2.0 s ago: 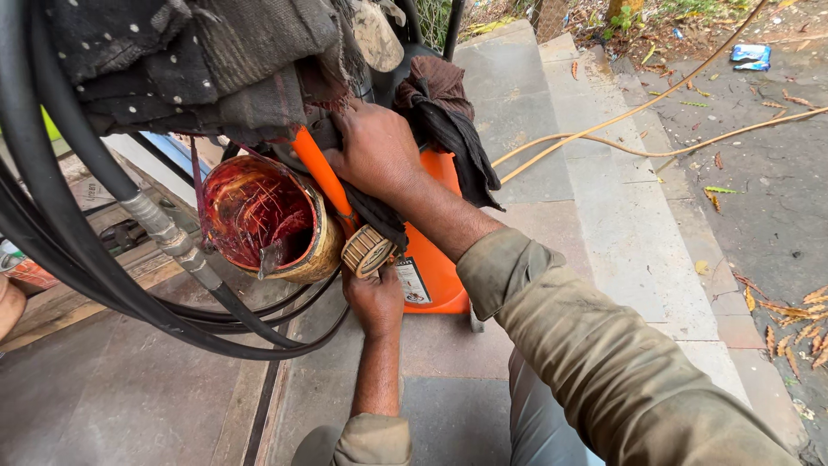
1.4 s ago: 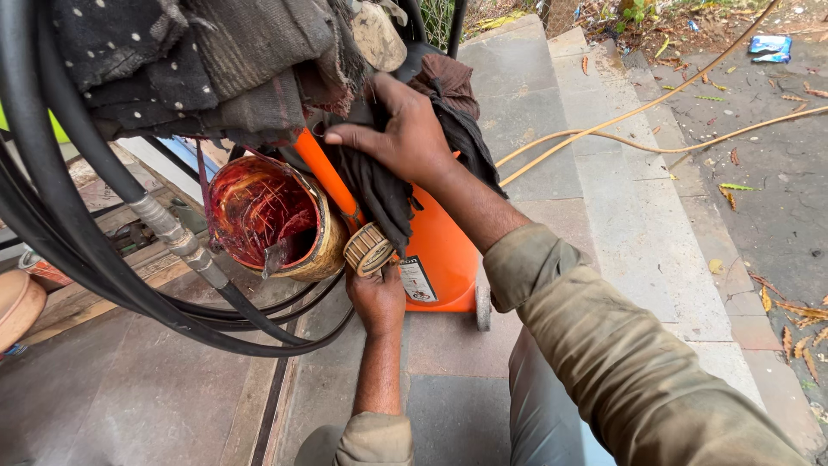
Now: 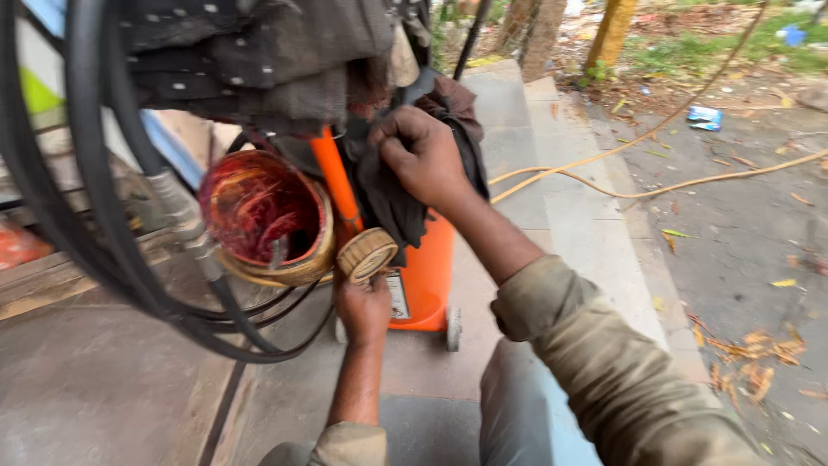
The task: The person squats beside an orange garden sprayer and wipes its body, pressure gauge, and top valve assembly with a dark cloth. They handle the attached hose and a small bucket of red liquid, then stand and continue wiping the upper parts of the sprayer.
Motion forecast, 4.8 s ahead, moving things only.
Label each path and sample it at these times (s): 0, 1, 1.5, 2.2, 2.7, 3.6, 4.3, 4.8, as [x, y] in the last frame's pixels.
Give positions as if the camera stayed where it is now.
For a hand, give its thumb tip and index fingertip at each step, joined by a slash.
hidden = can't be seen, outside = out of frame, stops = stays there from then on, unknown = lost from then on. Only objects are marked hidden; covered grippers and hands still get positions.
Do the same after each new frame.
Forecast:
dark wiping cloth: [391, 197] [354, 209] [378, 211] [366, 218] [386, 220] [371, 363] [413, 283] [279, 248]
coiled black hose: [162, 298] [162, 298] [162, 298] [162, 298] [162, 298] [162, 298] [162, 291] [203, 313]
left hand: [376, 267]/[366, 250] [365, 271]/[352, 256] [367, 260]/[360, 246] [366, 258]/[356, 244] [366, 260]/[355, 244] [352, 358]/[366, 346] [273, 297]/[259, 275] [341, 315]/[347, 303]
right hand: [375, 148]/[363, 141] [336, 142]/[344, 130] [335, 162]/[346, 150] [346, 161]/[349, 143] [393, 202]/[396, 189] [383, 381]/[370, 328] [417, 273]/[407, 243] [298, 268]/[296, 229]

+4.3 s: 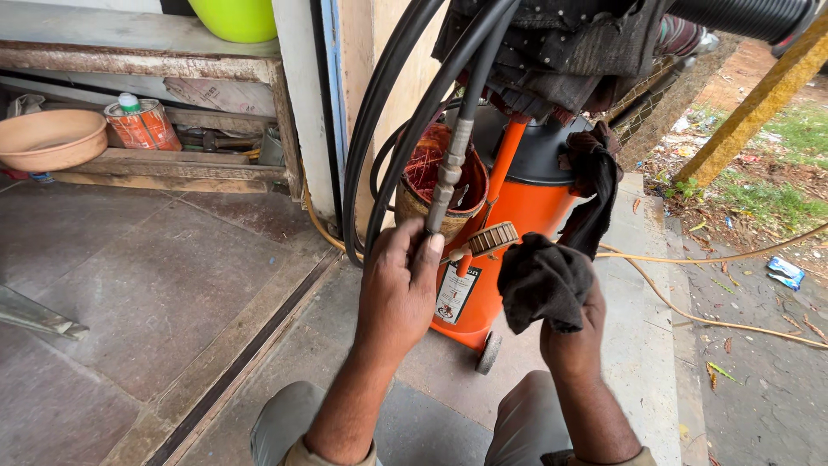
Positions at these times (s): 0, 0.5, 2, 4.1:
dark wiping cloth: [543, 282] [480, 202] [510, 217] [431, 354]
coiled black hose: [395, 194] [436, 217] [443, 226] [404, 300]
left hand: [436, 241]/[424, 222] [484, 278]/[487, 273] [489, 323]/[480, 315] [388, 299]/[415, 261]
right hand: [553, 274]/[550, 248] [483, 223]/[504, 192] [487, 228]/[487, 211] [453, 388]/[441, 340]

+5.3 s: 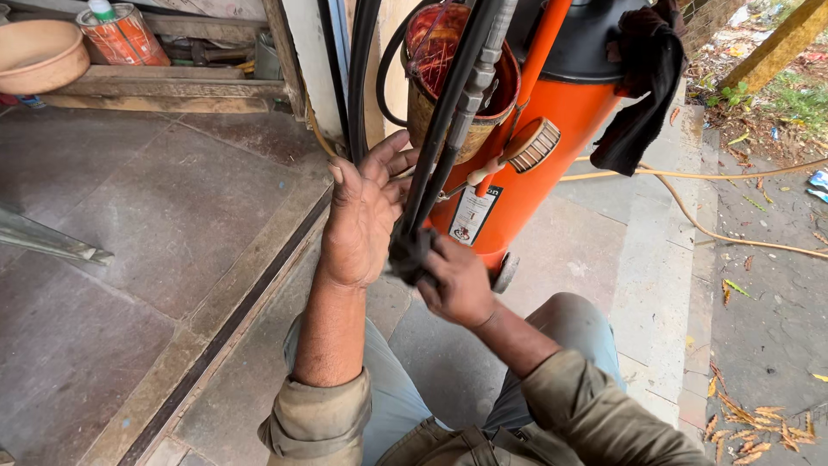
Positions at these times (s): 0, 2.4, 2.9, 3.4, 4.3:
dark wiping cloth: [411, 255] hidden hidden [602, 328] [492, 323]
orange wheeled sprayer: [543, 142] hidden hidden [425, 172] [425, 172]
coiled black hose: [427, 181] [423, 155] [423, 155] [423, 155] [560, 296]

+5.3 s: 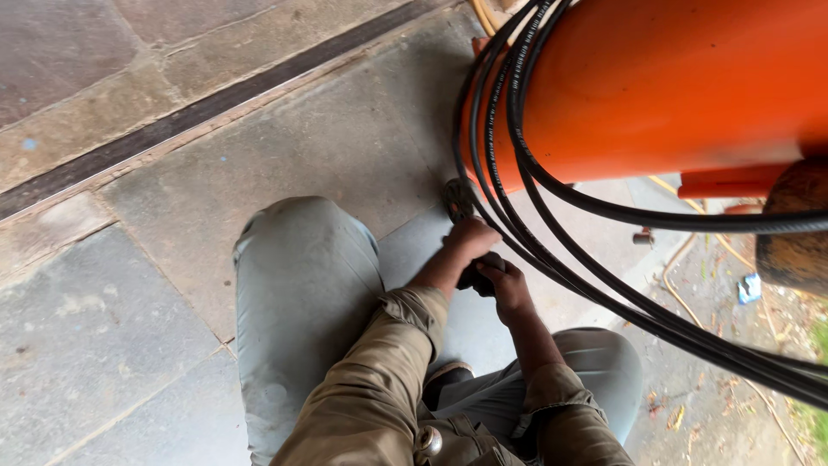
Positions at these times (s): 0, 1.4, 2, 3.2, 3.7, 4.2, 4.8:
dark wiping cloth: [481, 274] [442, 280] [456, 272] outside outside outside outside
orange wheeled sprayer: [660, 91] [660, 91] [660, 91] [660, 91] [660, 91] [647, 176] [733, 293]
coiled black hose: [576, 272] [714, 394] outside hidden hidden hidden hidden
left hand: [497, 240]/[486, 235] [476, 261]/[452, 242] [474, 251]/[474, 213] outside outside outside outside
right hand: [483, 269]/[478, 267] [777, 440]/[750, 417] outside outside unknown

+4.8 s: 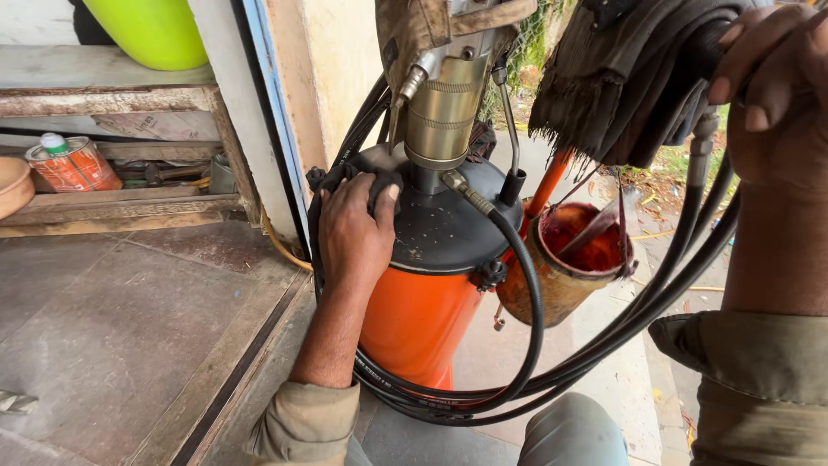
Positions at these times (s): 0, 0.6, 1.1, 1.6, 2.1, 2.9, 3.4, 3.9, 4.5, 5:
dark wiping cloth: [375, 188] [442, 222] [449, 185] [442, 161] [428, 184] [448, 212] [434, 172] [442, 166] [453, 179] [457, 179]
orange wheeled sprayer: [417, 298] [450, 290] stops
left hand: [391, 183]/[372, 170] [335, 139]/[376, 131] [443, 196]/[411, 170] [426, 159]/[412, 162] [382, 175]/[370, 175] [433, 149]/[440, 141] [388, 186]/[395, 172] [398, 176]/[411, 169] [442, 205]/[447, 196] [456, 214]/[455, 184]
right hand: [683, 37]/outside [468, 231]/[462, 197] [484, 157]/[497, 152] [482, 140]/[492, 142] [494, 160]/[501, 157] [493, 178]/[494, 174] [507, 173]/[495, 166] [523, 169]/[491, 165] [515, 169]/[496, 174] [508, 168]/[511, 163]

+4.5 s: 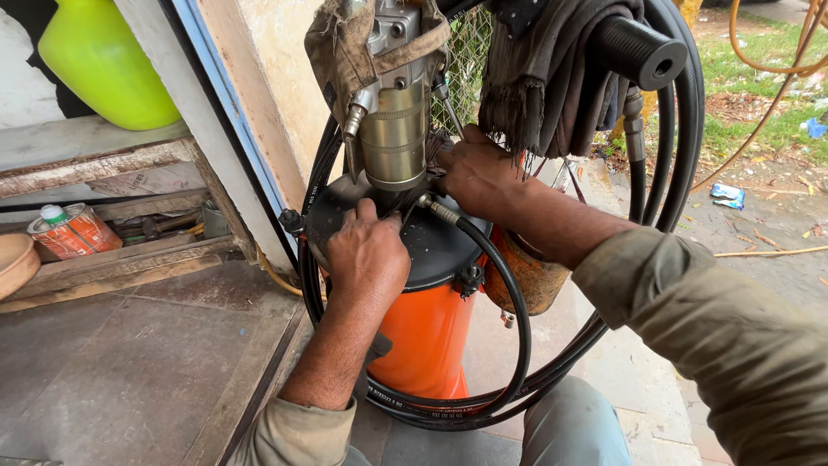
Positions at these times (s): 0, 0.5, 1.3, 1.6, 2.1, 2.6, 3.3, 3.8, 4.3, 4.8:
dark wiping cloth: [401, 205] [407, 203] [376, 276] [400, 329] [422, 224] [391, 210] [397, 194] [401, 197] [400, 207] [397, 205]
left hand: [391, 234]/[397, 223] [408, 240]/[403, 210] [345, 267]/[337, 251] [409, 254]/[400, 251] [387, 205]/[371, 208] [424, 224]/[385, 216] [363, 174]/[350, 185] [365, 180]/[359, 195] [403, 201]/[377, 203] [405, 211]/[389, 208]
right hand: [462, 185]/[446, 191] [457, 184]/[461, 178] [445, 288]/[426, 271] [455, 204]/[446, 192] [473, 218]/[445, 210] [461, 215]/[449, 202] [440, 192]/[449, 185] [449, 165]/[456, 164] [427, 185]/[434, 184] [437, 189]/[433, 187]

